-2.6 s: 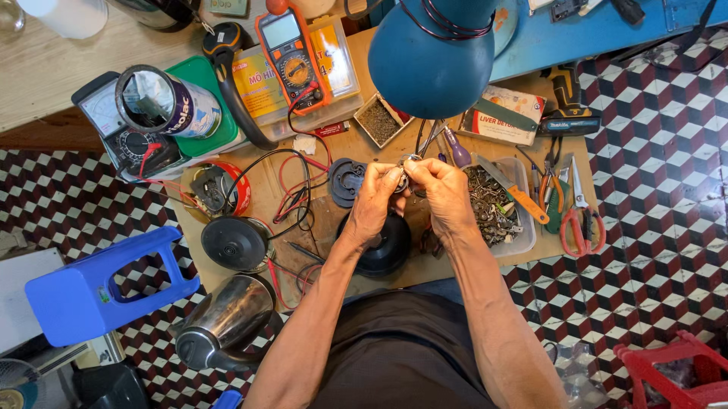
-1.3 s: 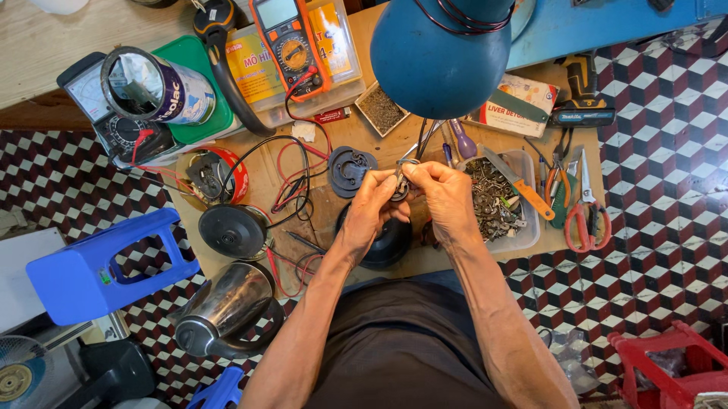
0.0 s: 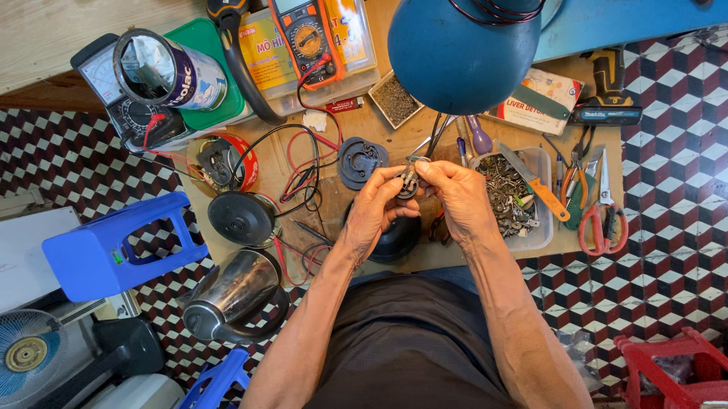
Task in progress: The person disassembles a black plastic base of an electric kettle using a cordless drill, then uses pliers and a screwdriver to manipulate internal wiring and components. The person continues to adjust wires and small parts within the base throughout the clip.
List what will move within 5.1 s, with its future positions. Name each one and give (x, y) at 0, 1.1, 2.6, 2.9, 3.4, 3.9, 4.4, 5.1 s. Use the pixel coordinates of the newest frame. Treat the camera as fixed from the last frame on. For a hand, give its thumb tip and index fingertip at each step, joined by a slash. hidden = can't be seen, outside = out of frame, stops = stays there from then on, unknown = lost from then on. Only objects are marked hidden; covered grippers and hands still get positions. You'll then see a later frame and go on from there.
small round black kettle connector with metal contacts: (407, 182) (346, 156) (364, 199) (379, 213) (402, 214) (412, 215) stops
orange-handled blade tool: (536, 184) (530, 187) (573, 218) hidden hidden hidden hidden hidden
left hand: (393, 178)/(411, 171) (336, 154)/(344, 145) (358, 198)/(360, 187) (375, 212)/(374, 199) (396, 218)/(393, 204) (406, 214)/(403, 200) stops
right hand: (422, 166)/(417, 175) (537, 199)/(525, 200) (568, 237)/(579, 235) (558, 218)/(556, 211) (543, 221)/(542, 223) (545, 218)/(548, 222) (560, 245)/(563, 246) (578, 198)/(575, 180)

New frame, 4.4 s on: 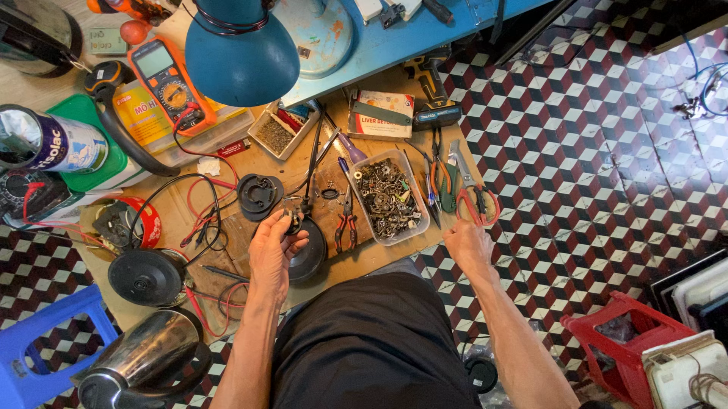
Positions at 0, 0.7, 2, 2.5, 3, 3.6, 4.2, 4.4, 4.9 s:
small round black kettle connector with metal contacts: (293, 220) (295, 223) (290, 184) (296, 169) (295, 165) (296, 168) stops
thin metal screwdriver with loop handle: hidden hidden (359, 177) (334, 156) (329, 151) (320, 156) (311, 157) stops
left hand: (283, 219)/(287, 213) (285, 222)/(289, 216) (279, 193)/(290, 182) (285, 174)/(296, 163) (286, 170)/(295, 159) (287, 173)/(295, 161) stops
right hand: (449, 231)/(454, 233) (446, 187)/(442, 174) (329, 182)/(326, 176) (298, 161)/(300, 155) (293, 159)/(296, 153) (290, 161)/(291, 155) (284, 165)/(283, 158) stops

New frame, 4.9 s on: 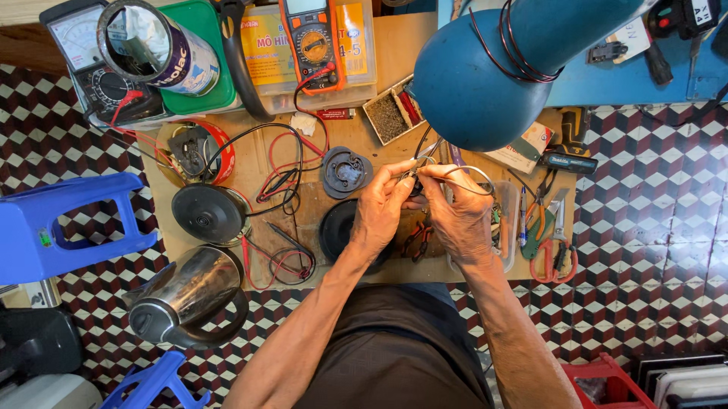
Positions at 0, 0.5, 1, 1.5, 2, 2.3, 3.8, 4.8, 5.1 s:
small round black kettle connector with metal contacts: (417, 177) (414, 174) (416, 182) (418, 187) (419, 182) (421, 174) (415, 178) (404, 187) (399, 189)
thin metal screwdriver with loop handle: (457, 180) (442, 210) (471, 177) (467, 190) (466, 194) (488, 192) (473, 191) (464, 197) (457, 190)
left hand: (410, 180)/(415, 164) (409, 181)/(414, 162) (410, 185)/(415, 167) (413, 186)/(420, 169) (412, 185)/(420, 166) (413, 181)/(419, 164) (405, 181)/(411, 166) (401, 169)/(416, 175) (398, 169)/(410, 171)
right hand: (423, 178)/(426, 169) (417, 186)/(420, 177) (427, 176)/(428, 169) (426, 184)/(427, 177) (427, 182)/(430, 176) (442, 180)/(443, 173) (430, 184)/(432, 176) (420, 187)/(421, 181) (413, 183)/(419, 171)

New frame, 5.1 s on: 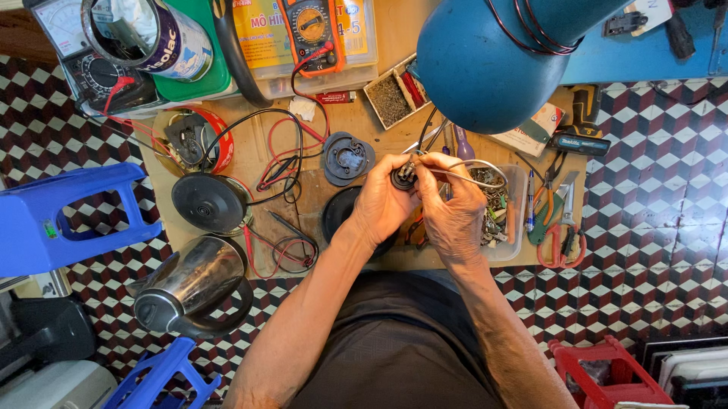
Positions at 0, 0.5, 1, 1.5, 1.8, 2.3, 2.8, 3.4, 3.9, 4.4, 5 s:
thin metal screwdriver with loop handle: (466, 174) (458, 174) (457, 173) (441, 212) (420, 231) (448, 205) (454, 191) (412, 186) (410, 181) (413, 180) hidden
left hand: (403, 154)/(416, 155) (402, 157)/(417, 151) (403, 158)/(420, 152) (400, 161)/(420, 154) (404, 163)/(423, 156) (401, 158)/(422, 147) (395, 159)/(415, 152) (390, 156)/(399, 142) (388, 153)/(397, 139) (392, 159)/(400, 146) (394, 160)/(403, 150)
right hand: (420, 167)/(426, 155) (417, 170)/(421, 160) (416, 175)/(415, 164) (412, 189)/(410, 179) (412, 202)/(406, 182) (412, 191)/(420, 170) (439, 196)/(436, 180) (422, 185)/(408, 175) (418, 187)/(409, 176) (428, 190)/(415, 180) (429, 193)/(413, 179)

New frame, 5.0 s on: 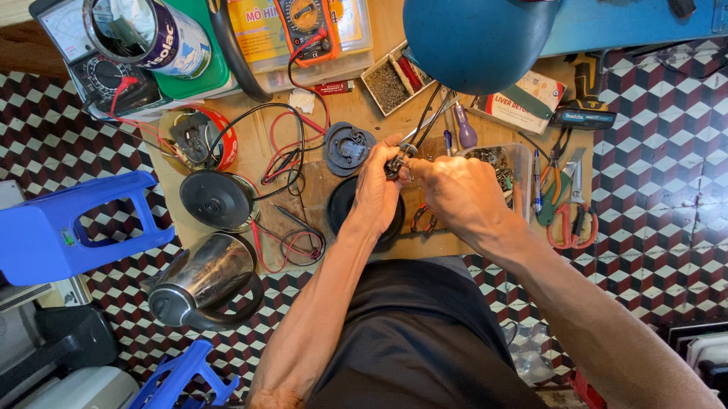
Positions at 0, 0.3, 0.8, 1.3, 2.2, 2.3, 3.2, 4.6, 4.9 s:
small round black kettle connector with metal contacts: (396, 164) (389, 161) (390, 158) (391, 156) (395, 152) (396, 151) (403, 141) stops
thin metal screwdriver with loop handle: hidden hidden hidden hidden hidden hidden (426, 112) (432, 161) (431, 156)
left hand: (391, 148)/(400, 138) (383, 145)/(390, 134) (380, 144)/(388, 131) (382, 140)/(390, 128) (385, 139)/(402, 133) (387, 137)/(404, 135) (394, 104)/(412, 139) (389, 126)/(406, 121) (392, 126)/(410, 122)
right hand: (426, 177)/(410, 165) (414, 178)/(402, 166) (406, 174)/(400, 167) (409, 167)/(401, 162) (414, 174)/(414, 172) (415, 171)/(415, 170) (416, 130)/(415, 135) (446, 179)/(440, 162) (445, 171)/(438, 153)

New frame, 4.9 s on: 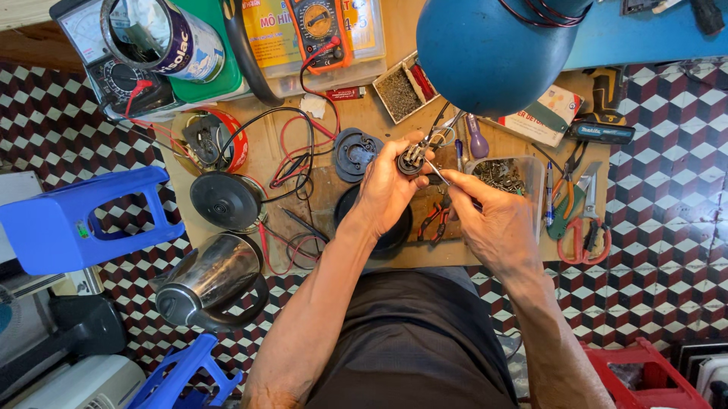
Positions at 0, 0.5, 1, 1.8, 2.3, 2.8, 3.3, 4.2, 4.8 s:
left hand: (402, 140)/(421, 136) (404, 141)/(425, 137) (404, 142)/(423, 136) (401, 144)/(420, 135) (404, 146)/(422, 134) (406, 145)/(426, 140) (407, 137)/(423, 146) (406, 151)/(414, 152) (404, 151)/(412, 149)
right hand: (454, 191)/(448, 171) (453, 186)/(445, 173) (449, 185)/(441, 172) (450, 181)/(443, 174) (449, 182)/(443, 171) (445, 176)/(442, 177) (440, 180)/(440, 176) (450, 175)/(434, 171) (440, 187)/(437, 184)

